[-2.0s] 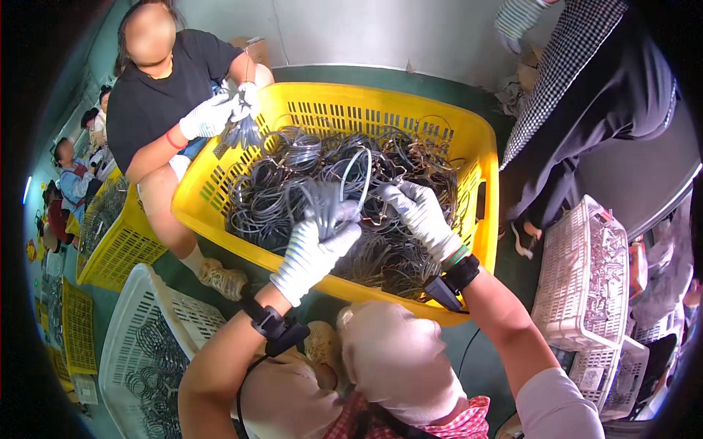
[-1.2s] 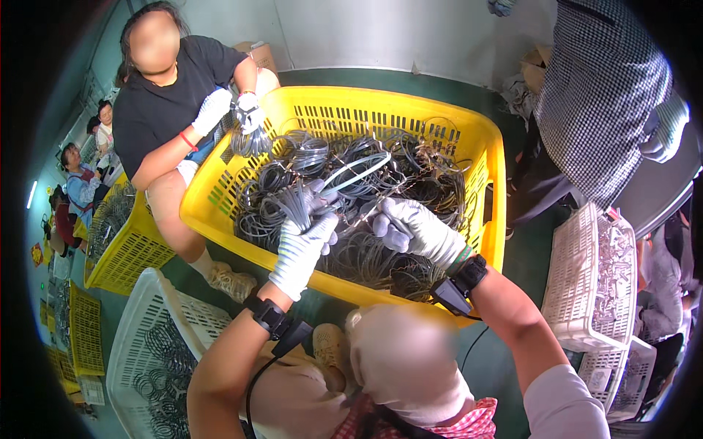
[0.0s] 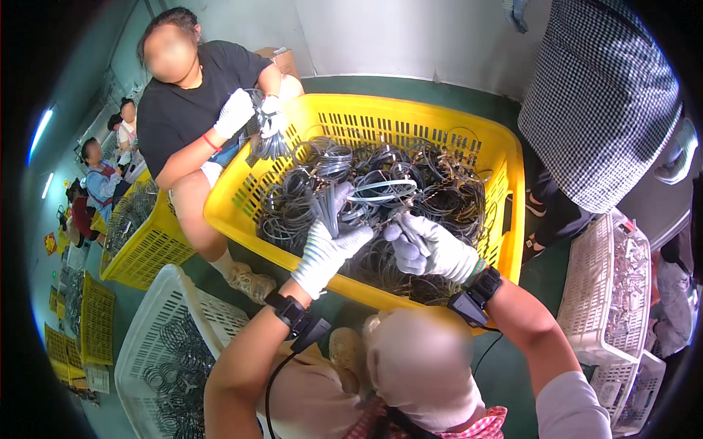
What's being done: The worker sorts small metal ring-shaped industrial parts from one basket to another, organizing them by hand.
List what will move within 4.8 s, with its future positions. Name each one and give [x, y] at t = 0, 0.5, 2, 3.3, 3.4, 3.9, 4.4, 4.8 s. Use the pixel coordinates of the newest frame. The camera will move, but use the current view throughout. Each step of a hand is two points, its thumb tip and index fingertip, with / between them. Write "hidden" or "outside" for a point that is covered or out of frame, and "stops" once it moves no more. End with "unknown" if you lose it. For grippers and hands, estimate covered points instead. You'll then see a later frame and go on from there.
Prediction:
bunch of grey metal rings: [323, 209] [343, 203] [343, 201] [329, 228] [342, 221] [349, 214] [344, 223] [308, 200]
three-pronged metal ring rack: [387, 200] [395, 203] [402, 208] [405, 203] [406, 202] [426, 200] [424, 196] [390, 226]
left hand: [368, 235]/[348, 192] [370, 227]/[365, 210] [381, 222]/[369, 209] [341, 218]/[351, 228] [359, 228]/[368, 236] [363, 226]/[368, 219] [326, 210]/[333, 210] [306, 201]/[311, 198]
right hand: [409, 215]/[391, 238] [412, 214]/[393, 238] [413, 222]/[389, 243] [405, 229]/[390, 232] [409, 221]/[385, 229] [407, 215]/[399, 212] [410, 217]/[399, 216] [399, 250]/[388, 232]

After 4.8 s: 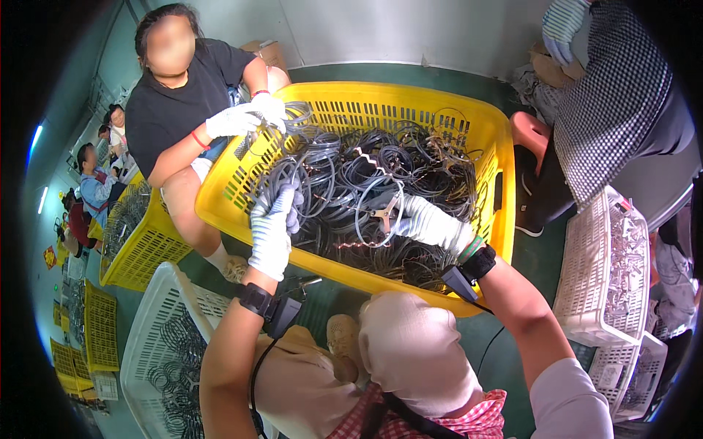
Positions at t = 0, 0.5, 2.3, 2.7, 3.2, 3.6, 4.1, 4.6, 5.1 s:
bunch of grey metal rings: [292, 187] [299, 189] [303, 189] [302, 189] [278, 197] [292, 194] [297, 197] stops
three-pronged metal ring rack: [376, 209] [372, 217] [379, 189] [380, 187] [377, 186] [377, 189] [374, 192] stops
left hand: [289, 187]/[295, 184] [320, 198]/[324, 198] [339, 221]/[331, 202] [340, 208]/[335, 198] [278, 183]/[290, 169] [339, 215]/[318, 173] [354, 223]/[335, 184] [352, 222]/[348, 199] [352, 220]/[351, 202]
right hand: [386, 232]/[375, 214] [391, 229]/[385, 222] [396, 205]/[389, 190] [398, 205]/[392, 191] [391, 206]/[385, 200] [390, 207]/[381, 220] [388, 208]/[378, 227] stops

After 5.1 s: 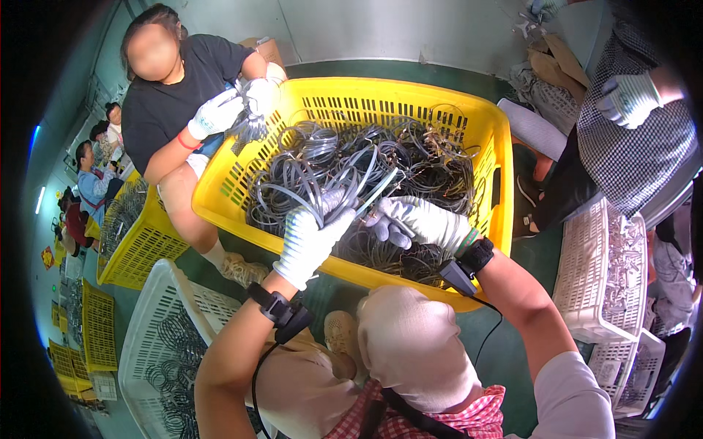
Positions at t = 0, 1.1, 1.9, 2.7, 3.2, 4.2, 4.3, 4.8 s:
bunch of grey metal rings: [299, 191] [286, 196] [297, 191] [270, 192] [268, 181] [275, 185] [273, 184] [279, 185]
three-pronged metal ring rack: [369, 189] [369, 177] [374, 181] [363, 140] [346, 170] [351, 171] [349, 171] [337, 178]
left hand: [350, 214]/[349, 196] [318, 189]/[320, 178] [354, 201]/[338, 182] [265, 166]/[278, 168] [312, 180]/[295, 153] [325, 193]/[316, 175] [315, 191]/[310, 176] [305, 178]/[307, 169]
right hand: [384, 203]/[372, 226] [390, 196]/[372, 219] [392, 199]/[375, 220] [367, 166]/[346, 184] [350, 201]/[338, 215] [352, 199]/[338, 214] [348, 200]/[337, 214] [345, 211]/[340, 208]

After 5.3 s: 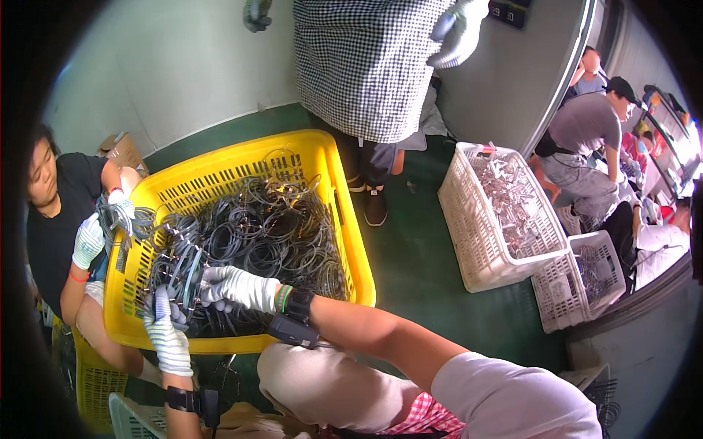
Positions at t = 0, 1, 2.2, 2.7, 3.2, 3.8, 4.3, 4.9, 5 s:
bunch of grey metal rings: [159, 303] [156, 313] [150, 311] [142, 316] [139, 307] [130, 307] [129, 304] [140, 313] [139, 313]
three-pronged metal ring rack: [189, 274] [185, 281] [195, 268] [196, 264] [187, 267] [186, 303] [187, 302] [193, 268] [191, 257]
left hand: [159, 286]/[164, 293] [163, 302]/[164, 298] [138, 292]/[149, 284] [132, 302]/[139, 295] [136, 297]/[141, 292] [131, 297]/[134, 293] stops
right hand: [206, 298]/[196, 286] [201, 303]/[195, 294] [209, 286]/[207, 286] [212, 274]/[210, 280] [206, 273]/[205, 293] [205, 301]/[212, 322] [208, 296]/[215, 319] [206, 281]/[207, 291] [205, 269]/[205, 288]

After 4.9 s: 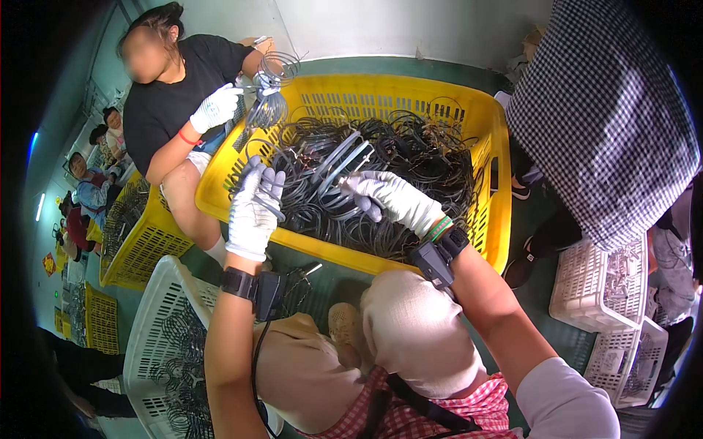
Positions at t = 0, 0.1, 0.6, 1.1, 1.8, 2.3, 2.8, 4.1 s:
bunch of grey metal rings: [257, 187] [257, 187] [238, 181] [240, 176] [257, 182] [253, 180] [258, 182] [252, 190]
three-pronged metal ring rack: [343, 165] [347, 154] [333, 169] [324, 194] [334, 180] [339, 177] hidden [344, 159]
left hand: [253, 171]/[256, 160] [256, 171]/[259, 161] [256, 172]/[259, 161] [251, 173]/[251, 161] [271, 180]/[282, 176] [276, 191]/[281, 185] [285, 209]/[284, 189] [262, 173]/[263, 159]
right hand: [354, 181]/[346, 193] [359, 169]/[346, 188] [355, 177]/[348, 201] [353, 194]/[346, 222] [364, 181]/[355, 202] [371, 172]/[360, 193] unknown

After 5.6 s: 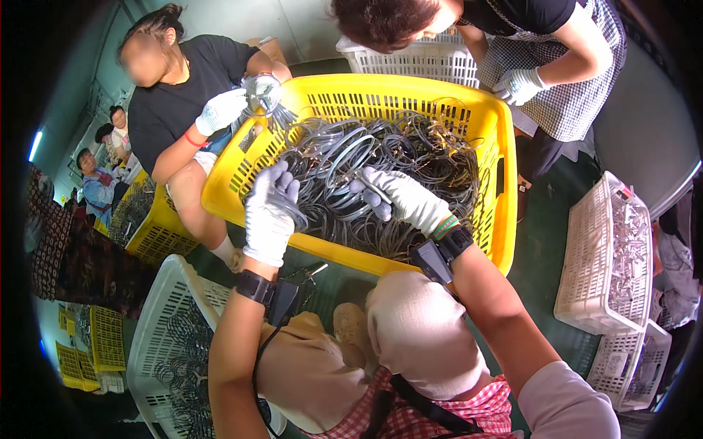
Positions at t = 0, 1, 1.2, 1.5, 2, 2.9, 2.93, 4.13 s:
bunch of grey metal rings: [279, 200] [261, 193] [255, 192] [259, 190] [259, 195] [266, 190] [265, 190] [292, 198]
three-pronged metal ring rack: [349, 162] [340, 161] [344, 157] [341, 161] [341, 163] [343, 168] [344, 166] [383, 130]
left hand: [265, 171]/[272, 164] [309, 180]/[308, 163] [289, 176]/[282, 155] [300, 183]/[294, 160] [300, 184]/[300, 174] [307, 177]/[309, 167] [303, 176]/[308, 168] [301, 185]/[315, 189]
right hand: [371, 170]/[358, 190] [365, 179]/[353, 195] [369, 179]/[353, 191] [373, 175]/[355, 198] [372, 178]/[354, 196] [370, 180]/[362, 185] [371, 179]/[363, 183] [387, 160]/[367, 162]

